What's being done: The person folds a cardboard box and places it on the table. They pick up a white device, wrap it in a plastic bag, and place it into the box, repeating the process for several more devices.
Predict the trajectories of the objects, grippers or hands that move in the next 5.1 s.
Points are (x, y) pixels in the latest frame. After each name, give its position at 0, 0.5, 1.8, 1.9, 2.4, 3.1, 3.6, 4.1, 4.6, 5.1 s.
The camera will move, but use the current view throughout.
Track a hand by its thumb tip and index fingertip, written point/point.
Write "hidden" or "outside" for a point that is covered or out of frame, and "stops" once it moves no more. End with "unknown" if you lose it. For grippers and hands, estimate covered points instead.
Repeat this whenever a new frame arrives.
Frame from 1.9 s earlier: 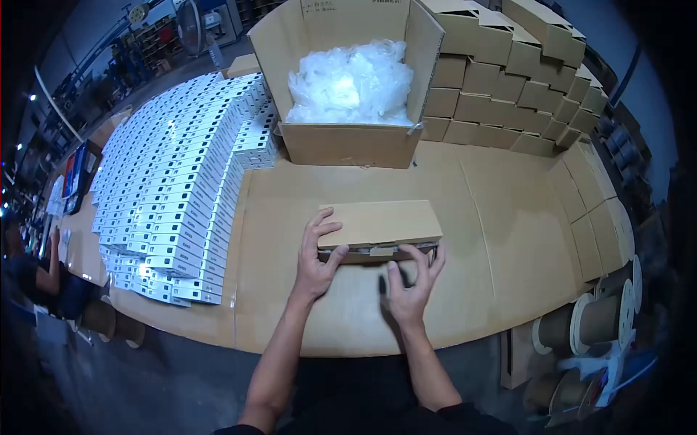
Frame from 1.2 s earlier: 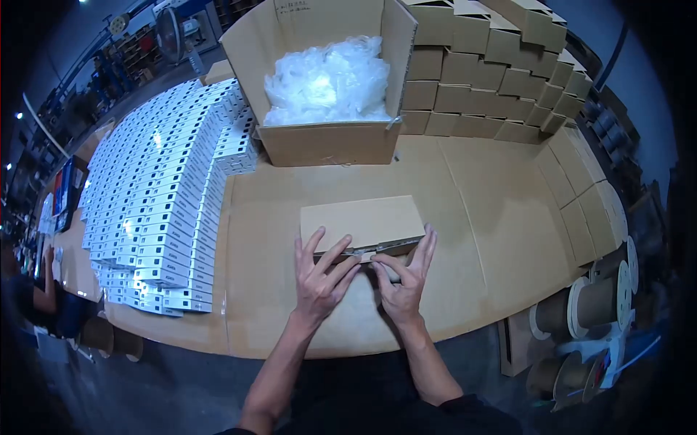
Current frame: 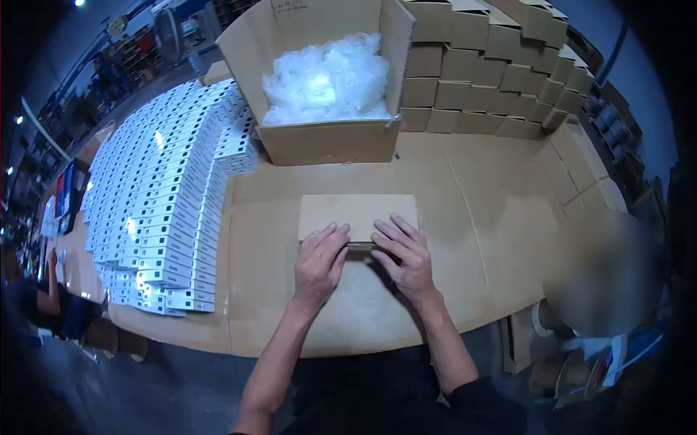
small brown cardboard box: (358, 222) (358, 223) (358, 222) (358, 220) (370, 211) (544, 177) (549, 174) (556, 179) stops
small brown cardboard box: (525, 13) (525, 13) (525, 13) (525, 13) (525, 13) (525, 13) (525, 13) (525, 13) (522, 2) outside
left hand: (345, 250)/(347, 236) (350, 256)/(346, 246) (353, 248)/(333, 226) (351, 246)/(334, 228) (325, 231)/(316, 208) (533, 161)/(522, 148) (539, 162)/(526, 145) (535, 173)/(525, 169) outside outside
right hand: (375, 254)/(373, 239) (372, 255)/(374, 250) (367, 246)/(409, 217) (368, 242)/(409, 217) (395, 240)/(431, 213) (554, 211)/(556, 213) (555, 208)/(558, 210) (536, 191)/(538, 198) (522, 12)/(558, 3) outside

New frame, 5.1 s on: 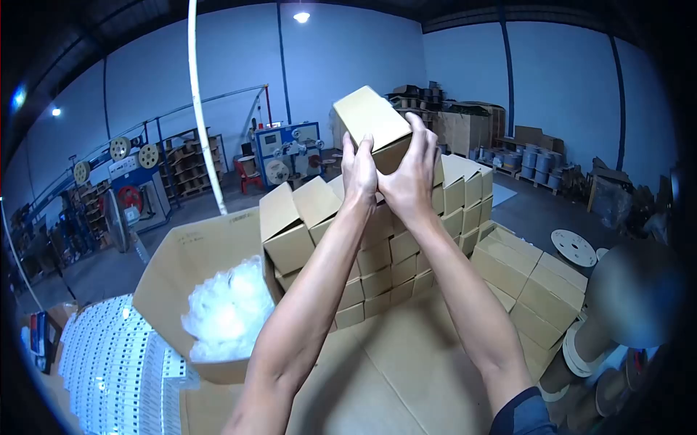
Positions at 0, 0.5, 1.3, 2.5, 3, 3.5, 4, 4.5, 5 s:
small brown cardboard box: (374, 126) (342, 432) outside (273, 386) (268, 388) (271, 380) (271, 378) (263, 381) (263, 381)
left hand: (363, 132)/(356, 129) (282, 431)/(304, 424) outside (246, 396)/(229, 378) (218, 399)/(217, 399) (226, 394)/(222, 392) (203, 403)/(197, 396) (184, 396)/(169, 378) (183, 393)/(176, 382)
right hand: (370, 160)/(413, 113) outside/(403, 380) outside (290, 389)/(299, 371) (292, 381)/(304, 368) (318, 365)/(319, 368) (300, 375)/(314, 357) (201, 399)/(192, 379) (195, 394)/(183, 371)

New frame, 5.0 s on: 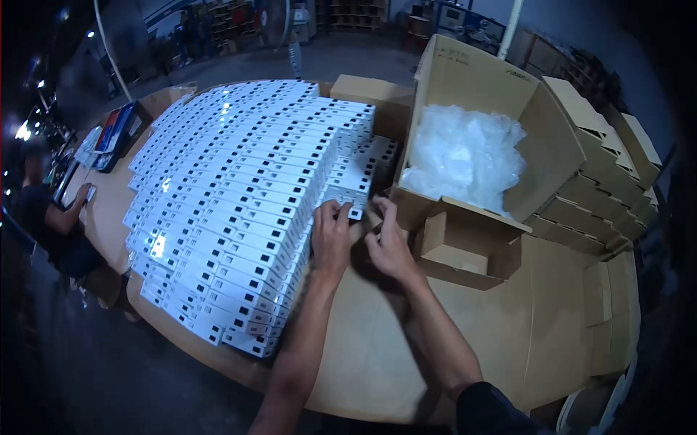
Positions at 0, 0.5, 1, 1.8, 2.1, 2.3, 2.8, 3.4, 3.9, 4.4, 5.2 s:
white square device: (344, 209) (433, 228) (540, 167) (522, 129) (529, 112) (537, 138) (482, 347) (467, 367) (469, 367) (455, 378) (472, 366)
clear plastic bag: hidden hidden hidden (475, 92) (499, 109) (504, 170) (450, 347) (431, 380) (447, 382) (428, 387) (436, 371)
left hand: (346, 222)/(348, 206) (421, 266)/(440, 251) (478, 166)/(487, 163) (471, 93)/(462, 89) (499, 117)/(494, 102) (493, 191)/(486, 171) (442, 320)/(444, 322) (404, 368)/(393, 349) (444, 374)/(445, 373) (440, 360)/(445, 347) (416, 380)/(397, 330)
right hand: (376, 231)/(379, 196) (437, 232)/(422, 226) (538, 171)/(529, 161) (502, 124)/(507, 126) (511, 108)/(507, 112) (535, 141)/(523, 155) (464, 366)/(465, 364) (448, 383)/(446, 379) (452, 381)/(455, 378) (438, 392)/(445, 385) (452, 382)/(456, 379)

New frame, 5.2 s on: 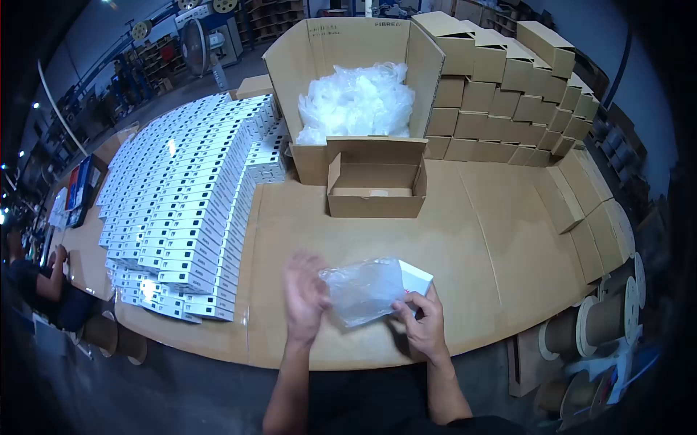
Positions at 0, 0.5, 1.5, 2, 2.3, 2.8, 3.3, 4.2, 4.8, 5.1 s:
white square device: (409, 283) (438, 252) (370, 277) (347, 272) (354, 277) (355, 295) (353, 291) (355, 282) (397, 168) (408, 174)
clear plastic bag: (363, 290) (362, 299) (366, 311) (346, 299) (351, 297) (355, 292) (351, 289) (353, 283) (396, 168) (407, 174)
left hand: (329, 292)/(309, 256) (365, 315)/(349, 286) (364, 315)/(356, 293) (320, 286)/(334, 279) (320, 293)/(333, 287) (328, 289)/(330, 267) (329, 284)/(343, 284) (352, 291)/(347, 256) (347, 229)/(330, 192) (348, 226)/(328, 193)
right hand: (392, 303)/(398, 301) (445, 265)/(462, 239) (378, 266)/(388, 256) (376, 287)/(377, 276) (383, 285)/(384, 281) (367, 295)/(377, 264) (395, 275)/(390, 269) (387, 287)/(377, 277) (402, 187)/(406, 182) (415, 183)/(418, 178)

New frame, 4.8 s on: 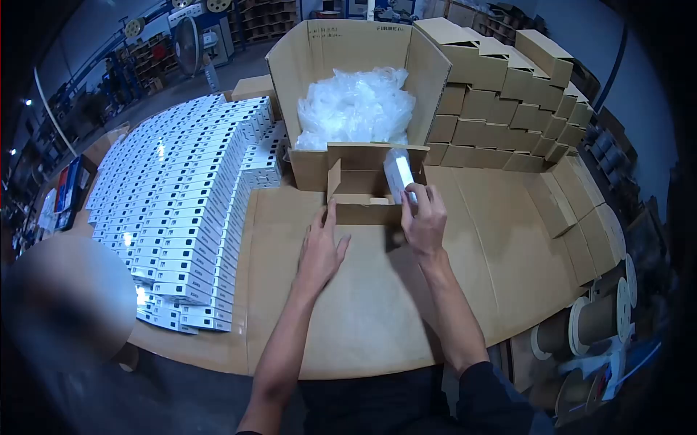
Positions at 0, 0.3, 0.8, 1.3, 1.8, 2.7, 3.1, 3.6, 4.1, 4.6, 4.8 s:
white square device: (400, 176) (410, 182) (415, 187) stops
clear plastic bag: (399, 176) (409, 182) (415, 187) stops
white square device: hidden hidden hidden (264, 176) (264, 176) (338, 157) (398, 86) (388, 88) (380, 258) (389, 288) (388, 288)
clear plastic bag: hidden hidden hidden hidden hidden hidden hidden (364, 89) (357, 268) (362, 316) (369, 318)
left hand: (348, 237)/(331, 199) (349, 234)/(328, 200) (348, 239)/(329, 203) (269, 213)/(254, 192) (261, 187)/(259, 166) (308, 165)/(312, 139) (343, 71)/(334, 72) (340, 67)/(340, 70) (309, 247)/(312, 244) (341, 308)/(330, 292) (361, 307)/(362, 294)
right hand: (405, 195)/(409, 191) (416, 191)/(420, 187) (419, 194)/(422, 193) (367, 200)/(379, 167) (297, 190)/(293, 173) (342, 148)/(331, 151) (389, 86)/(382, 77) (369, 89)/(376, 85) (372, 289)/(376, 287) (380, 314)/(384, 312) (380, 314)/(384, 309)

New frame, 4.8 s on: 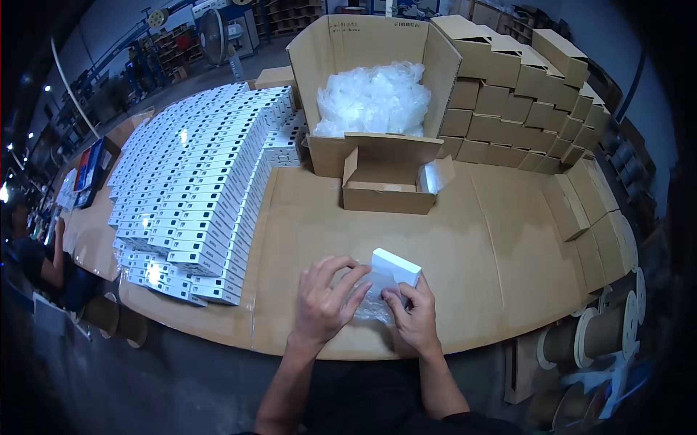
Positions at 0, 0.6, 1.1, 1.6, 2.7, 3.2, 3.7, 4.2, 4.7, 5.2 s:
white square device: (394, 273) (392, 295) (401, 279) (405, 237) (375, 257) (363, 270) (360, 268) (362, 283) stops
clear plastic bag: (370, 296) (362, 299) (361, 283) (372, 296) (372, 298) (363, 302) (357, 290) (360, 278) (356, 278) (358, 284)
left hand: (363, 283)/(364, 270) (345, 265)/(338, 262) (379, 299)/(362, 274) (376, 311)/(361, 284) (373, 310)/(358, 289) (348, 290)/(354, 280) (331, 280)/(342, 269) (326, 276)/(335, 257) (340, 273)/(350, 273) (326, 270)/(329, 260)
right hand: (382, 295)/(387, 290) (386, 310)/(390, 307) (387, 303)/(391, 290) (420, 244)/(442, 233) (387, 255)/(378, 246) (382, 253)/(366, 245) (388, 272)/(387, 267) (375, 283)/(383, 258) (397, 268)/(394, 260) (372, 292)/(371, 274)

